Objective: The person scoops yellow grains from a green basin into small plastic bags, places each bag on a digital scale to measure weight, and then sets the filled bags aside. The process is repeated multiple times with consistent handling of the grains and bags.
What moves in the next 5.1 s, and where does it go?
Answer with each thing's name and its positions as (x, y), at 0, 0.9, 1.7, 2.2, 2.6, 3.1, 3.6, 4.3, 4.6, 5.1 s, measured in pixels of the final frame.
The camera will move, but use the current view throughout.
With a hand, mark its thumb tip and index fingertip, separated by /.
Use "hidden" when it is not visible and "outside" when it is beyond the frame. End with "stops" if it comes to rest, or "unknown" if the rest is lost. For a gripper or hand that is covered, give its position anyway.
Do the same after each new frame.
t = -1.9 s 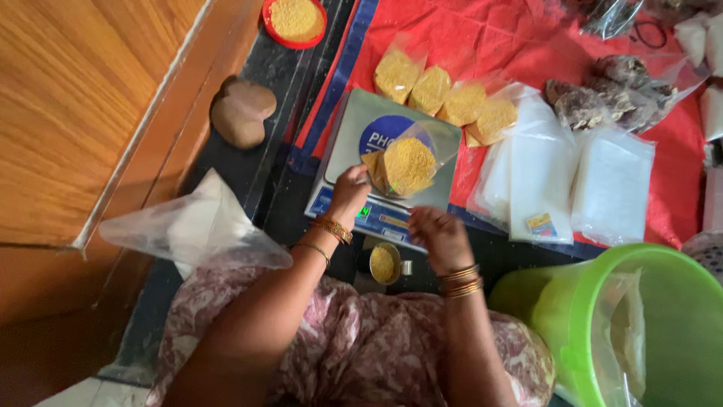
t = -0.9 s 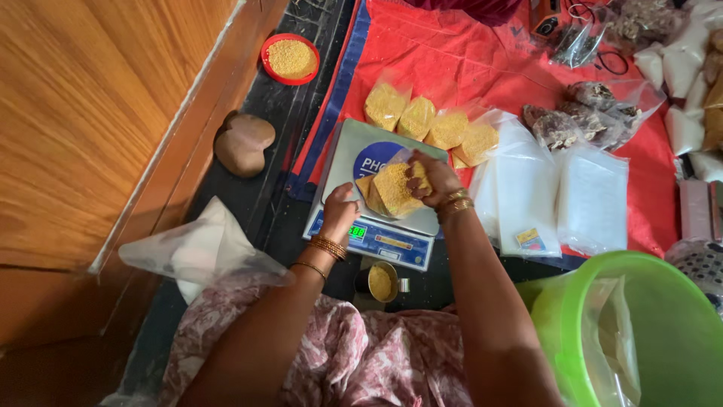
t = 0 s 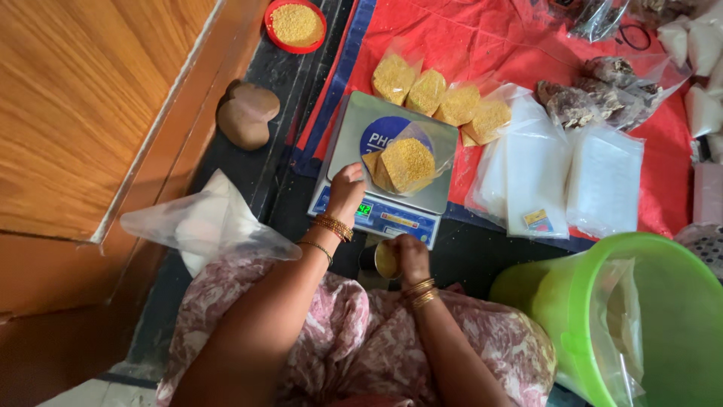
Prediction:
left hand: (363, 183)/(360, 163) (387, 195)/(387, 167) (361, 182)/(355, 164) (367, 187)/(364, 168) (383, 207)/(382, 170) (373, 194)/(373, 166) (365, 185)/(362, 163) (370, 186)/(368, 166) (367, 186)/(365, 167) (377, 189)/(380, 171)
right hand: (403, 238)/(393, 245) (385, 163)/(390, 162) (416, 223)/(411, 230) (393, 248)/(392, 245) (419, 165)/(418, 156) (408, 172)/(408, 166) (404, 251)/(401, 246) (382, 259)/(381, 252) (395, 250)/(391, 242) (453, 175)/(445, 152)

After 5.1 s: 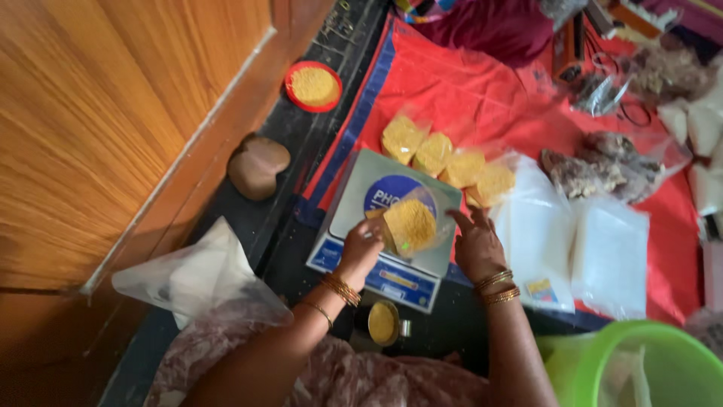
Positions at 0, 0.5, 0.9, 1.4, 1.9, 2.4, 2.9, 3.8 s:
clear bag of yellow grains: (407, 224) (393, 178) (367, 99) (380, 120) stops
green plastic bucket: (638, 369) (638, 369) (638, 369) (638, 369) (662, 404) (641, 403) outside outside
left hand: (379, 245)/(383, 225) (380, 215)/(355, 198) (382, 225)/(365, 197) (385, 239)/(374, 215) (360, 279)/(369, 270) (496, 383)/(534, 360) outside outside
right hand: (458, 236)/(450, 212) (416, 134)/(414, 145) (380, 108)/(377, 101) (407, 287)/(400, 278) outside outside/(662, 394) outside outside

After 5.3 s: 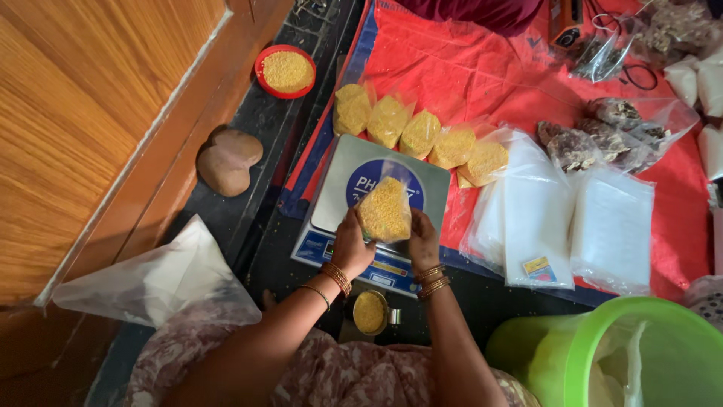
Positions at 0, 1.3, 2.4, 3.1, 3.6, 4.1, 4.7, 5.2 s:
clear bag of yellow grains: (384, 210) (393, 221) (400, 227) stops
bunch of empty clear bags: (635, 362) (635, 362) (624, 363) outside outside outside outside (429, 405)
left hand: (378, 241)/(364, 203) (368, 242)/(365, 194) (353, 240)/(361, 206) (416, 345)/(430, 308) (411, 402)/(419, 364) (408, 379)/(412, 345) (380, 358)/(390, 335) (395, 376)/(396, 360)
right hand: (407, 227)/(409, 211) (441, 224)/(427, 208) (579, 395)/(635, 357) outside outside (571, 385)/(580, 367) outside outside

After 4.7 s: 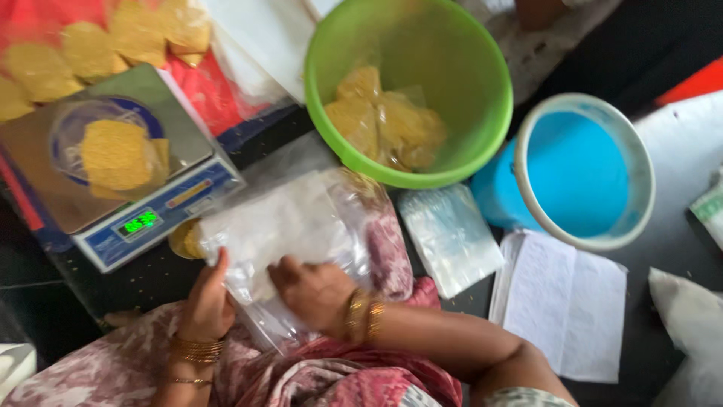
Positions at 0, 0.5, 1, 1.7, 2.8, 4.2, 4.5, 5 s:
bunch of empty clear bags: (288, 249) (285, 262) (300, 287) (275, 276) outside outside outside (291, 262)
shiny pack of plastic bags: (448, 237) (448, 237) (448, 237) (448, 237) (493, 265) hidden hidden hidden
left hand: (231, 272)/(234, 249) (249, 272)/(248, 260) (264, 298)/(259, 272) (240, 303)/(236, 288) outside outside outside outside
right hand: (284, 287)/(275, 270) (376, 248)/(375, 239) (422, 198)/(412, 167) (478, 255)/(471, 262) (519, 224)/(512, 236) outside/(131, 405) (234, 396)/(218, 369) (353, 262)/(345, 260)

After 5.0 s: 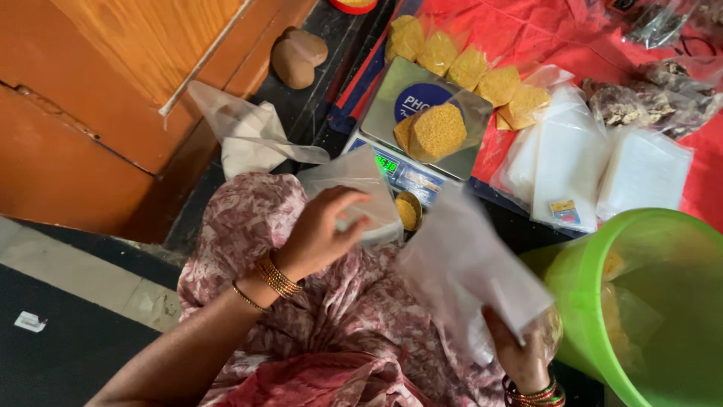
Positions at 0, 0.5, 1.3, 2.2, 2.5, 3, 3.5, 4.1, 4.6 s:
green plastic bucket: (646, 308) (646, 308) (646, 308) (646, 308) (646, 308) (663, 300) (647, 336) (657, 381) (657, 381)
bunch of empty clear bags: (472, 271) (414, 287) (420, 268) (381, 202) (364, 188) (403, 194) (511, 242) (538, 232) (594, 200)
left hand: (368, 227)/(365, 191) (374, 275)/(372, 241) (348, 212)/(352, 210) (361, 202)/(392, 177) (350, 206)/(381, 176) (377, 195)/(399, 158) (488, 216)/(518, 183) (547, 218)/(601, 207) (500, 225)/(534, 212)
right hand: (509, 320)/(496, 312) (471, 324)/(463, 306) (490, 315)/(477, 302) (393, 244)/(396, 234) (349, 207)/(353, 197) (568, 284)/(606, 270) (604, 399)/(618, 392) (551, 301)/(534, 278) (579, 224)/(574, 227)

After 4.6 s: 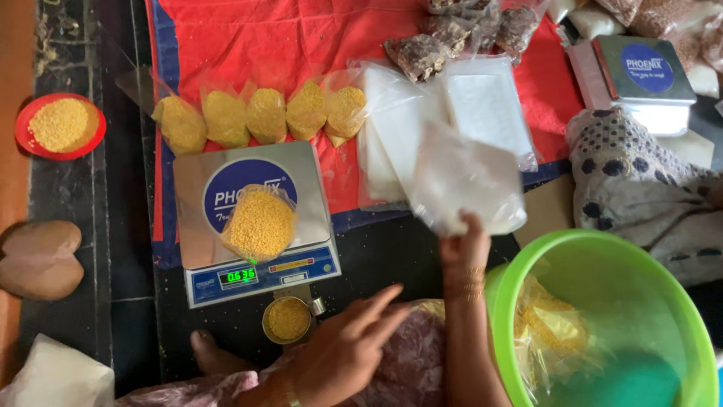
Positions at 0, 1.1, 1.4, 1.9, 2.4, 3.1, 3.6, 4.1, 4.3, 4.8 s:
bunch of empty clear bags: (467, 183) (482, 130) (482, 130) (486, 114) (493, 103) (493, 113) stops
labelled packet of plastic bags: (404, 130) (417, 130) (417, 131) (426, 139) (426, 139) (421, 135) stops
small stack of clear bags: (375, 164) (375, 164) (375, 164) (375, 164) (375, 164) (375, 164) (375, 164) (375, 164) (379, 154) (401, 183)
left hand: (367, 346)/(395, 310) (321, 340)/(334, 327) (322, 338)/(335, 324) (323, 341)/(333, 322) (323, 344)/(334, 326) (322, 338)/(332, 327) (313, 335)/(324, 325) (316, 330)/(324, 321) (319, 327)/(326, 319) (313, 333)/(324, 323)
right hand: (465, 217)/(463, 216) (433, 175)/(428, 177) (447, 174)/(448, 178) (495, 136)/(489, 141) (528, 110)/(535, 109) (440, 187)/(446, 194) (420, 201)/(425, 192) (370, 192)/(372, 181) (382, 183)/(385, 184) (424, 214)/(419, 214)

